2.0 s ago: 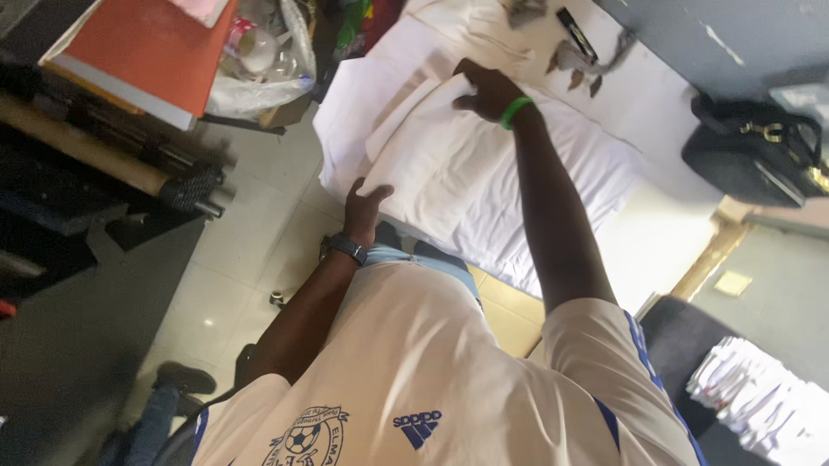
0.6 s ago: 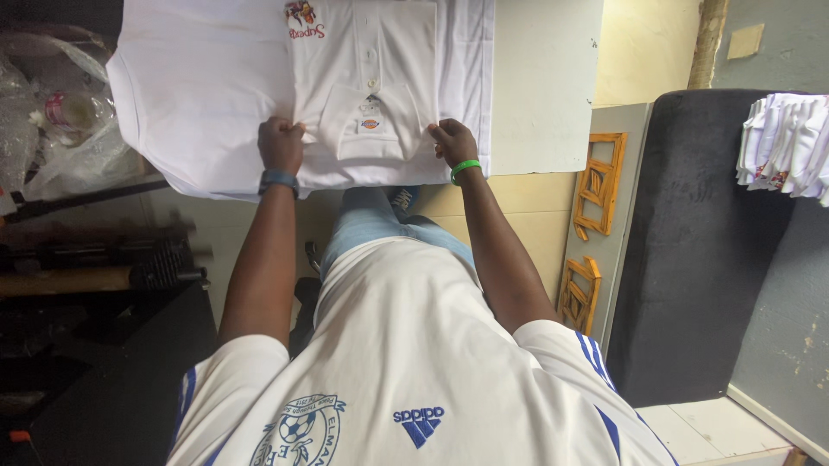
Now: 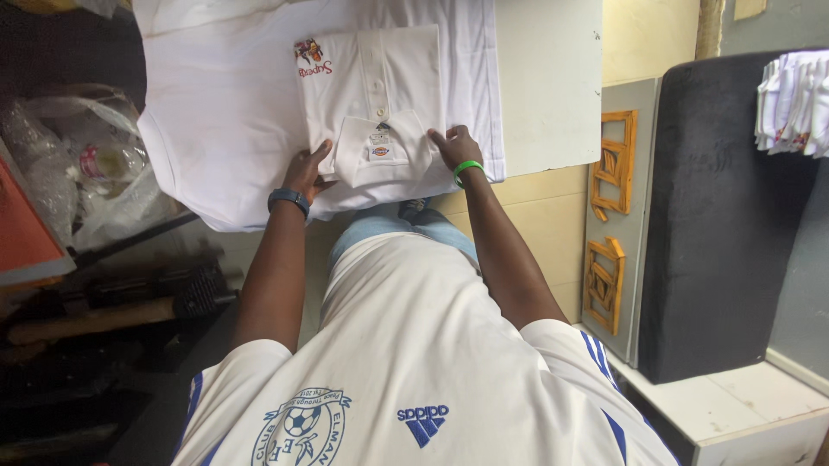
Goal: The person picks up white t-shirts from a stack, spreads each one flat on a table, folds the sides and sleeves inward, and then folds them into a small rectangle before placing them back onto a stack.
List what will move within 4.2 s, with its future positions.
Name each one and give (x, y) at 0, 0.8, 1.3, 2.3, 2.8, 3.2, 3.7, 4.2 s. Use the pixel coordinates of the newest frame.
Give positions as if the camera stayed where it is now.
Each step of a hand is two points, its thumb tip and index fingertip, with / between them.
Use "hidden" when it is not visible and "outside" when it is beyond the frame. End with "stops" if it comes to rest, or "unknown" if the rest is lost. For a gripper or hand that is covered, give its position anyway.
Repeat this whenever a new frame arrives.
white polo shirt with red logo: (372, 104) (533, 156) (636, 182) outside (820, 103) stops
left hand: (333, 138)/(317, 148) (539, 154)/(553, 141) (685, 144)/(683, 150) outside outside outside outside (676, 128)/(658, 122)
right hand: (427, 132)/(445, 141) (636, 221)/(642, 196) (727, 257)/(731, 239) outside outside outside (828, 165)/outside (712, 203)/(707, 196)

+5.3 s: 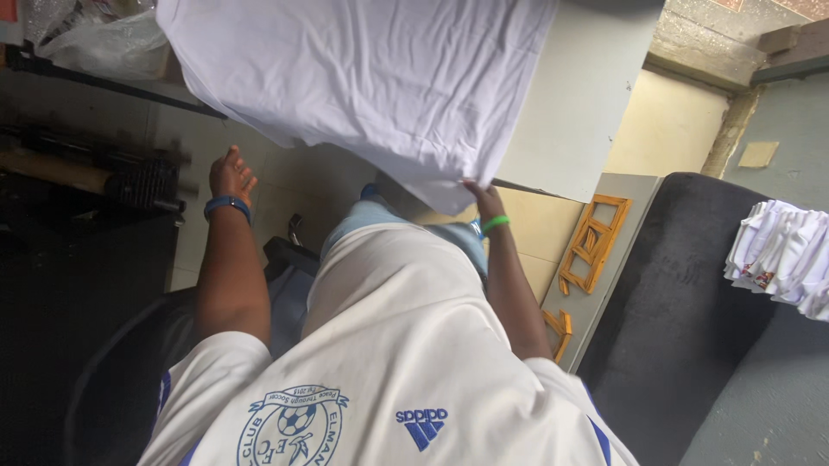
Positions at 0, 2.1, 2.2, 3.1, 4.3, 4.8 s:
white polo shirt with red logo: (369, 80) outside outside (397, 42) (408, 16) (409, 26)
right hand: (463, 179)/(468, 177) (756, 78)/(784, 50) (663, 76)/(677, 77) (540, 187)/(549, 186) (563, 115)/(576, 111) (537, 163)/(555, 169)

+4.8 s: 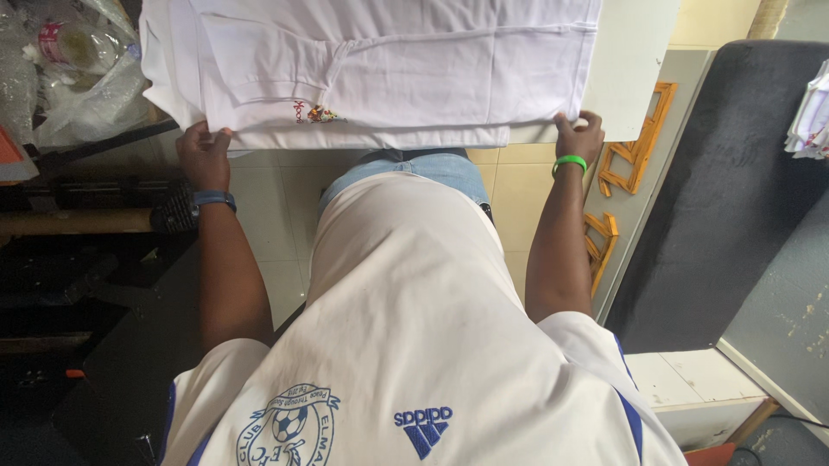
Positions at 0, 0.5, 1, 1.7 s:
left hand: (225, 128)/(207, 121) (214, 125)/(210, 128) (220, 132)/(209, 131) (179, 69)/(164, 48)
right hand: (558, 112)/(579, 113) (582, 107)/(602, 104) (582, 115)/(597, 109) (588, 98)/(600, 91)

